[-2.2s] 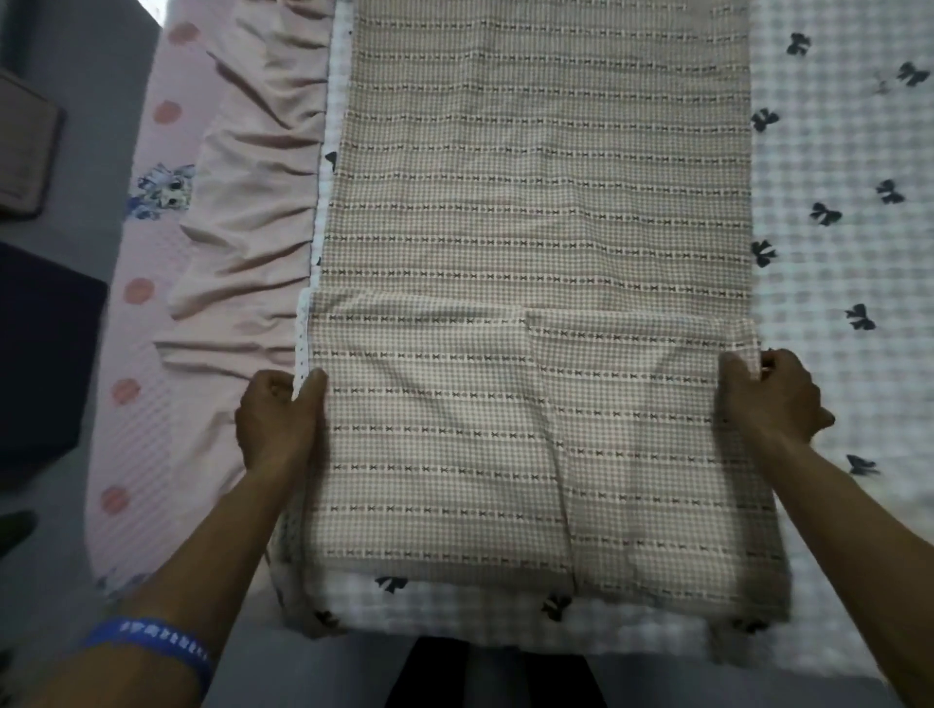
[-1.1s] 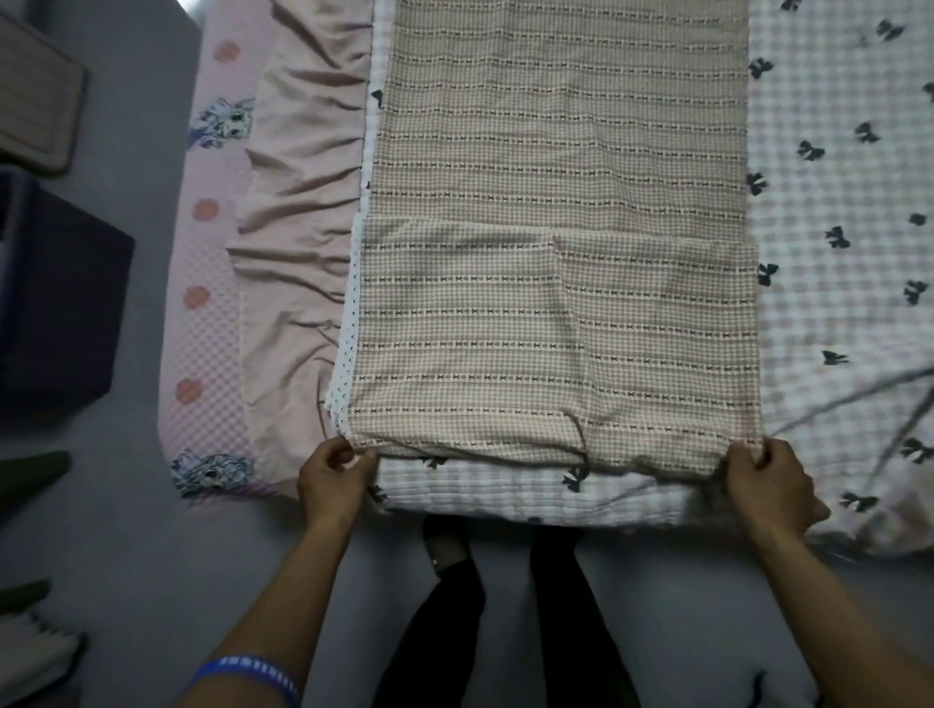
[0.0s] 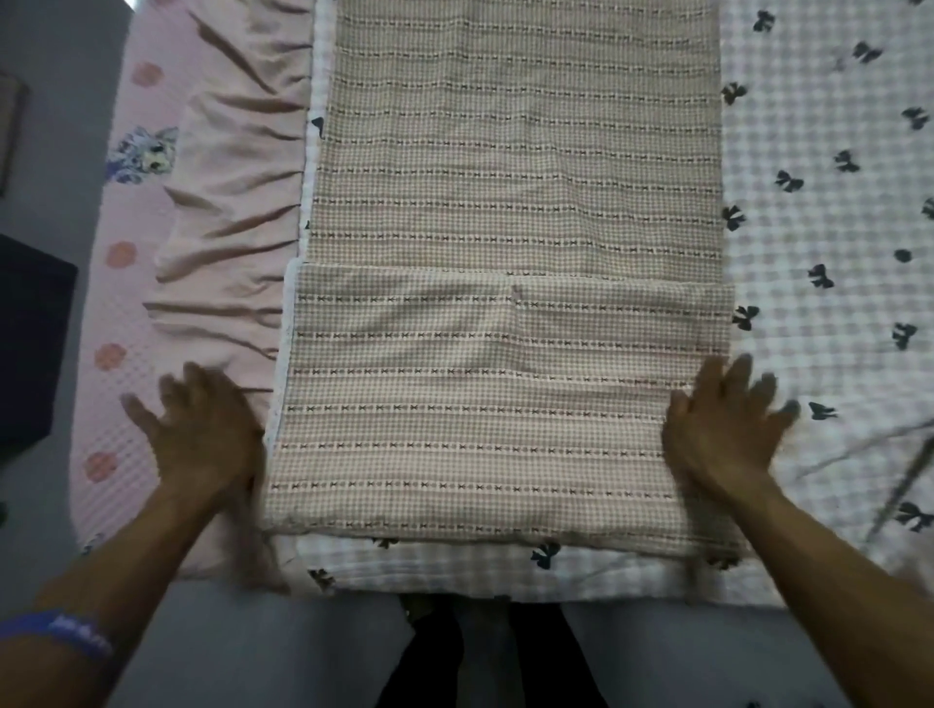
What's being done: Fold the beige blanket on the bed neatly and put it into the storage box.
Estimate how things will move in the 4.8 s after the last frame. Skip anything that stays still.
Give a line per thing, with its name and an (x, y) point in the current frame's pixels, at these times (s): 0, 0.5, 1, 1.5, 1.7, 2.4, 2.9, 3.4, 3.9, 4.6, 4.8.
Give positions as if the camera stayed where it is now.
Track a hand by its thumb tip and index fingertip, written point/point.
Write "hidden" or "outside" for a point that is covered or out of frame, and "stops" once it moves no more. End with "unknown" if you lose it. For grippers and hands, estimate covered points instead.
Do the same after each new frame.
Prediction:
beige striped blanket: (514, 255) (518, 258) (512, 264) (529, 280) (559, 314) (592, 261) (539, 190) (526, 195) (543, 212) (511, 206) (516, 217)
left hand: (258, 404)/(227, 364) (363, 338)/(343, 298) (362, 556)/(372, 467) (309, 500)/(319, 488) (292, 652)/(298, 647) (184, 540)/(184, 520) (337, 241)/(335, 216) (455, 265)/(449, 227) (360, 383)/(339, 349) (405, 382)/(398, 341) (330, 436)/(320, 386)
right hand: (667, 386)/(703, 349) (645, 324)/(672, 277) (670, 553)/(642, 476) (750, 531)/(733, 518) (770, 666)/(756, 653) outside (782, 224)/(782, 240) (616, 258)/(619, 220) (603, 380)/(614, 333) (454, 323)/(453, 276) (630, 369)/(656, 334)

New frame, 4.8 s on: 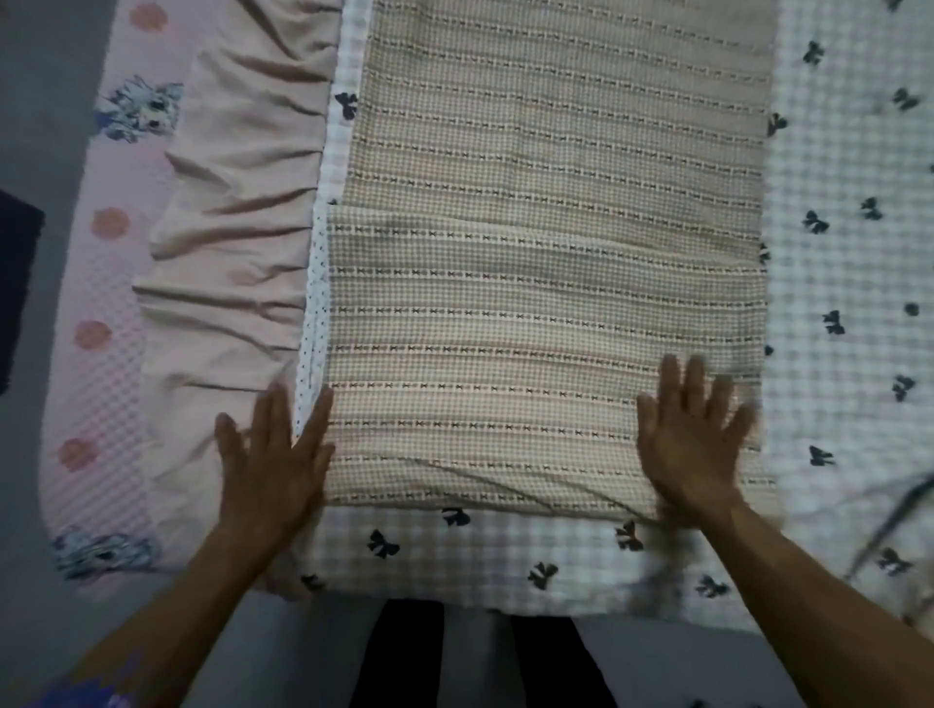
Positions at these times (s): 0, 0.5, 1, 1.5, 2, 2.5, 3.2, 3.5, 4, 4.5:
beige striped blanket: (555, 234) (560, 240) (597, 316) (670, 446) (594, 248) (567, 208) (569, 227) (574, 399) outside (589, 384)
left hand: (337, 443)/(330, 389) (351, 458)/(363, 440) (303, 612)/(322, 589) (247, 686)/(241, 659) (357, 215)/(336, 199) (474, 339)/(473, 299) (346, 411)/(368, 399) (309, 586)/(321, 590) outside (330, 250)/(309, 251)
right hand: (649, 400)/(676, 366) (699, 514)/(695, 455) (798, 677)/(781, 657) outside (853, 260)/(885, 267) (658, 354)/(655, 297) (780, 474)/(756, 464) (809, 639)/(784, 630) outside (885, 299)/(893, 290)

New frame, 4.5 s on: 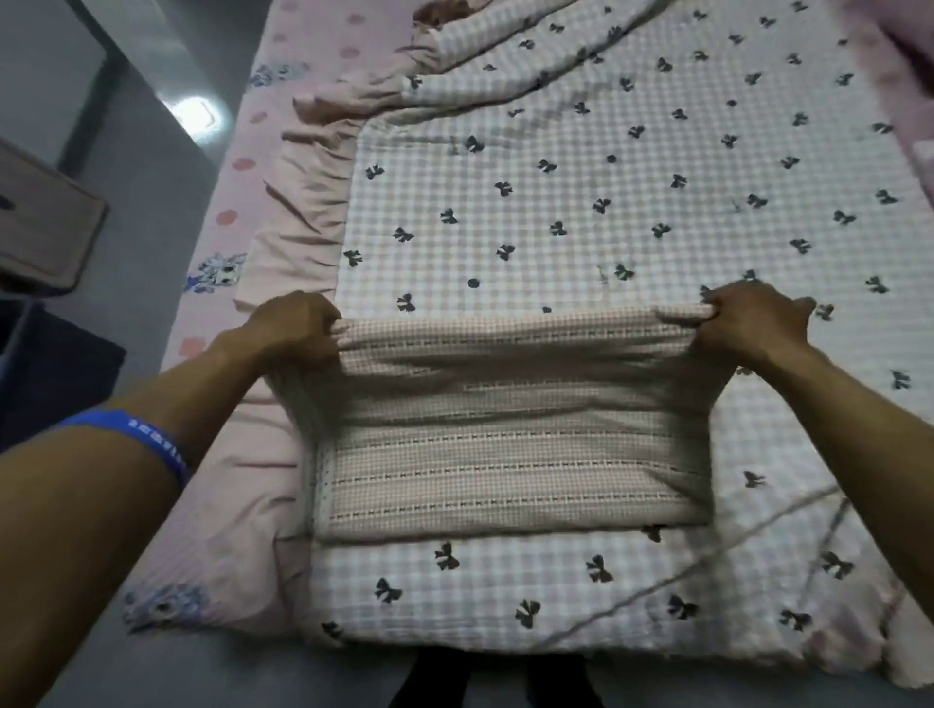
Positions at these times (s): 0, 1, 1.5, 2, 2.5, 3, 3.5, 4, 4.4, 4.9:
beige striped blanket: (514, 416) (659, 414) (596, 287) (619, 54) (542, 515) (531, 416) (517, 404) (517, 409) (522, 427) (520, 432)
left hand: (336, 346)/(323, 347) (606, 252)/(610, 260) (409, 56)/(420, 8) (383, 333)/(421, 300) outside/(425, 687) (446, 360)/(454, 352) (483, 387)/(468, 352) (486, 386)/(470, 351) (458, 472)/(424, 436) (430, 445)/(414, 396)
right hand: (706, 337)/(709, 331) (762, 359)/(717, 275) outside (882, 277)/(867, 245) (718, 699)/(689, 648) (627, 341)/(616, 348) (552, 376)/(569, 347) (548, 377)/(564, 346) (569, 474)/(584, 433) (597, 427)/(605, 391)

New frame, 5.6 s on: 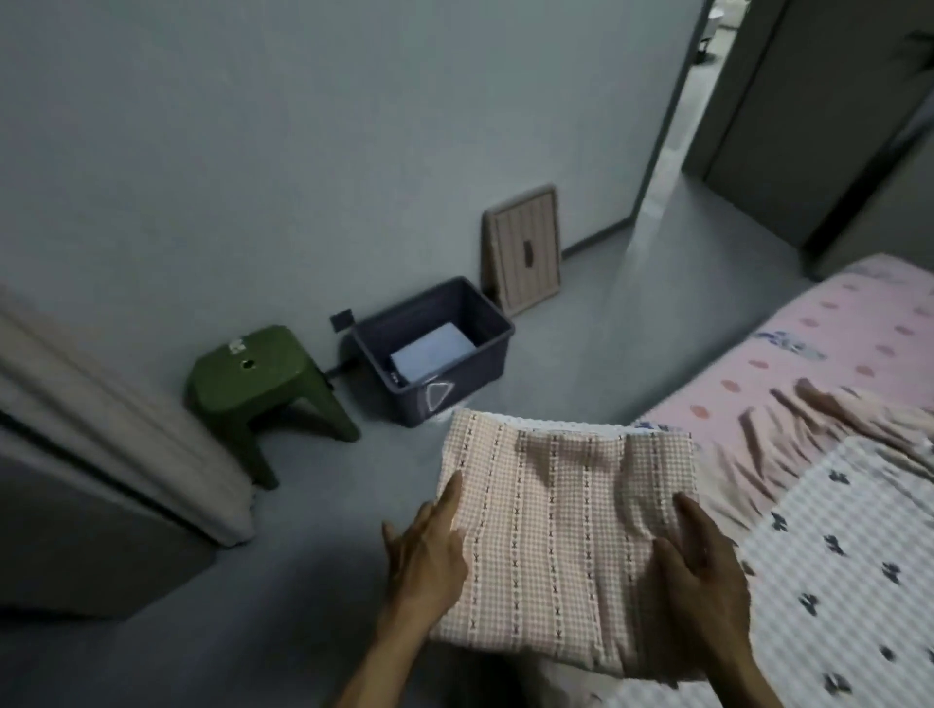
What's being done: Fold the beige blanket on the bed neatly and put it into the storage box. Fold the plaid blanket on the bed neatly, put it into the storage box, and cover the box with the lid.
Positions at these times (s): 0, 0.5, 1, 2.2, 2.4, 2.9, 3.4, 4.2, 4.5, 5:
beige striped blanket: (566, 540) (418, 355) (405, 291) (437, 340) stops
left hand: (455, 524)/(448, 463) (350, 357)/(338, 330) (363, 294)/(356, 269) (401, 308)/(388, 293) (402, 213)/(389, 199) (549, 17)/outside (764, 25)/outside outside outside outside
right hand: (657, 539)/(673, 493) (473, 328)/(476, 304) (445, 272)/(444, 259) (431, 282)/(439, 276) (416, 191)/(430, 178) (565, 13)/outside (800, 25)/(856, 16) outside outside outside

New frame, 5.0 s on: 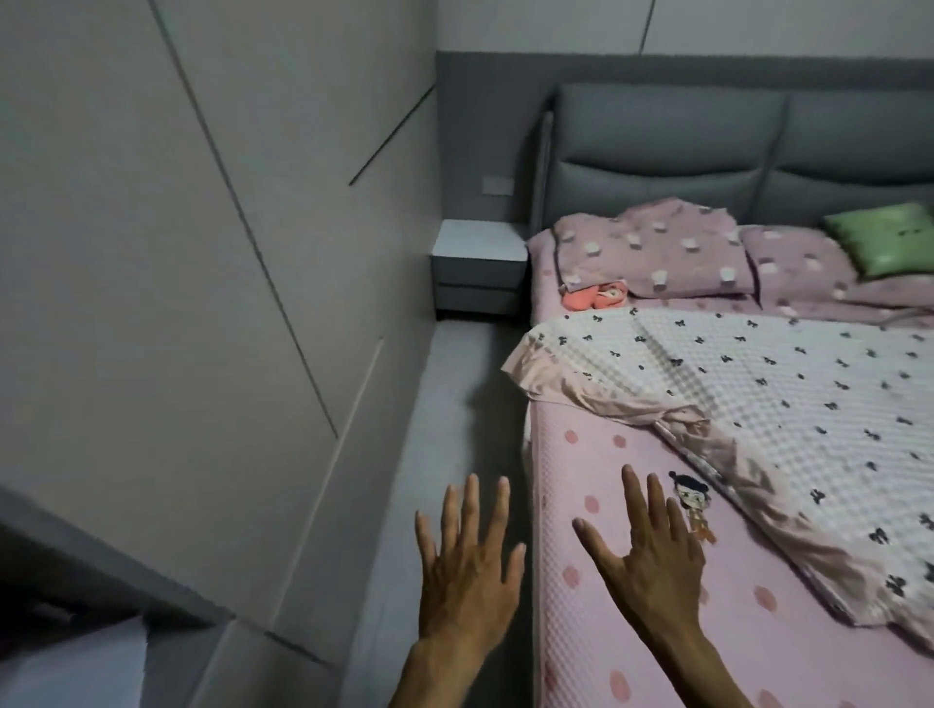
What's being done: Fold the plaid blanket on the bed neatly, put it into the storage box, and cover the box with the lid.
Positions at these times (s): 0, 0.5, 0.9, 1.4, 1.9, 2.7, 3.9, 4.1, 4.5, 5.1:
plaid blanket with bows and pink ruffle: (803, 423) (803, 423) (803, 423) (803, 423) (841, 414) (783, 407) (728, 373) (702, 361) (676, 362) (691, 366)
left hand: (518, 534)/(494, 486) (590, 402)/(595, 371) (644, 359)/(652, 352) (686, 415)/(726, 408) (708, 461)/(741, 469) (612, 471)/(596, 474) (564, 332)/(575, 326) (556, 321)/(570, 316) (548, 305)/(561, 301) (559, 332)/(564, 331)
right hand: (579, 519)/(632, 468) (638, 400)/(695, 398) (685, 377)/(744, 392) (756, 415)/(802, 453) (781, 546)/(827, 531) (615, 543)/(629, 536) (557, 367)/(579, 362) (547, 359)/(568, 358) (556, 347)/(571, 341) (612, 311)/(620, 328)

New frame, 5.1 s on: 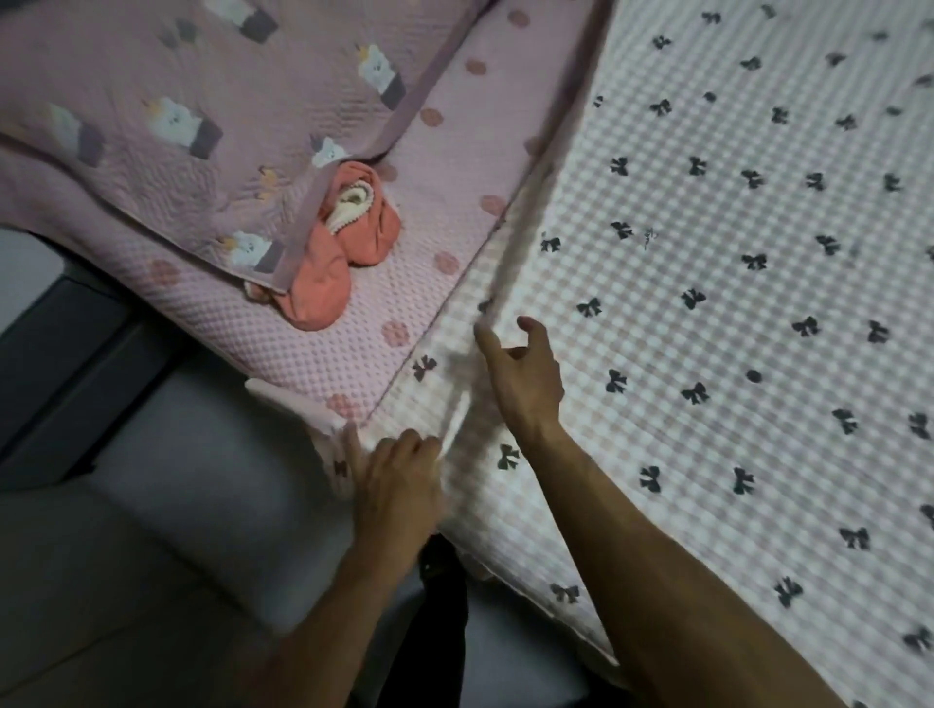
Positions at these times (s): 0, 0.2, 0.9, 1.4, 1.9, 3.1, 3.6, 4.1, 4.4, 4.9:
plaid blanket with bows and pink ruffle: (730, 292) (825, 323) outside outside outside (745, 186) stops
left hand: (438, 478)/(443, 465) (562, 577)/(570, 551) outside outside outside unknown
right hand: (492, 328)/(521, 326) (645, 364)/(632, 379) outside outside outside unknown

